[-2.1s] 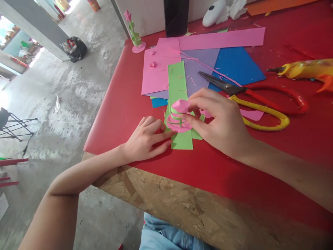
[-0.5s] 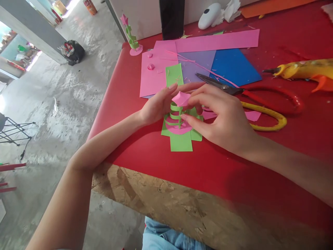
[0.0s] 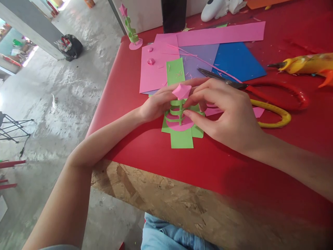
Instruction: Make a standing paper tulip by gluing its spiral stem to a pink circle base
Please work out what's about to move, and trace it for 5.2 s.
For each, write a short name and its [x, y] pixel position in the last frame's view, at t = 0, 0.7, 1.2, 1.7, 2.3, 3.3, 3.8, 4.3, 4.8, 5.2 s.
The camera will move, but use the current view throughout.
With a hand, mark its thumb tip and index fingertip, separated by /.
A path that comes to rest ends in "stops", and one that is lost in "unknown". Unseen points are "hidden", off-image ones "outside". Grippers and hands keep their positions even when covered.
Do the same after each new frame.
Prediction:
pink paper tulip with green spiral stem and round base: [180, 108] [181, 108] [181, 108] [181, 108] [178, 107] [177, 119] [178, 122] [178, 123] [181, 122] [181, 121]
left hand: [188, 95]/[202, 97] [193, 92]/[205, 95] [185, 93]/[207, 93] [180, 101]/[190, 107] [171, 108]/[196, 103] [177, 122]/[191, 112] [176, 124]/[191, 121] [177, 125]/[206, 101] [179, 127]/[220, 103] [173, 121]/[194, 105]
right hand: [186, 108]/[187, 110] [191, 124]/[190, 115] [190, 123]/[188, 116] [191, 123]/[187, 117] [189, 122]/[183, 113] [188, 124]/[177, 120] [187, 124]/[188, 115] [188, 118]/[186, 119] [180, 120]/[176, 119] [183, 122]/[178, 121]

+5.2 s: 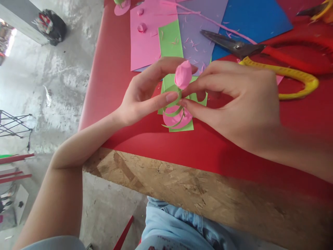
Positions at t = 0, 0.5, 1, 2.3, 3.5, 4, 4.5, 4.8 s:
pink paper tulip with green spiral stem and round base: [178, 97] [179, 99] [181, 98] [182, 97] [180, 98] [180, 100] [180, 102] [179, 103]
left hand: [169, 95]/[195, 70] [169, 93]/[184, 89] [175, 99]/[184, 91] [174, 96]/[185, 93] [176, 102]/[189, 95] [176, 103]/[189, 97] [175, 108]/[178, 98] [175, 104]/[183, 97]
right hand: [181, 97]/[176, 98] [187, 97]/[184, 96] [190, 111]/[187, 110] [186, 114]/[201, 122] [182, 115]/[184, 116] [207, 106]/[208, 109] unknown

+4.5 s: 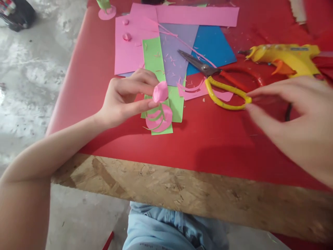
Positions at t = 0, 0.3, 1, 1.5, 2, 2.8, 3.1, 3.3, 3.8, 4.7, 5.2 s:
pink paper tulip with green spiral stem and round base: [160, 108] [159, 109] [158, 107] [156, 107] [152, 111] [157, 110] [156, 110] [156, 110] [153, 110] stops
left hand: [156, 113]/[158, 104] [155, 109]/[162, 104] [155, 107]/[167, 101] [146, 102]/[171, 108] [143, 106]/[177, 91] [148, 106]/[180, 91] [146, 105]/[177, 93] [145, 108]/[176, 95] [152, 144]/[165, 87] [152, 126]/[164, 99] [155, 123]/[167, 93]

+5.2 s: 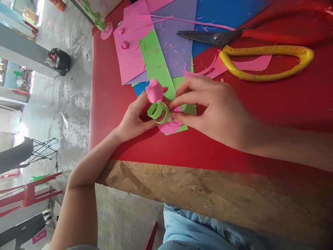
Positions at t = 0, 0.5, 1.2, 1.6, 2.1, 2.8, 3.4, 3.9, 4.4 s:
left hand: [167, 123]/[171, 88] [169, 121]/[174, 90] [159, 134]/[164, 94] [158, 127]/[159, 93] [155, 124]/[159, 107] [162, 127]/[160, 127] [148, 136]/[147, 117] [154, 112]/[160, 89] [158, 105]/[163, 103]

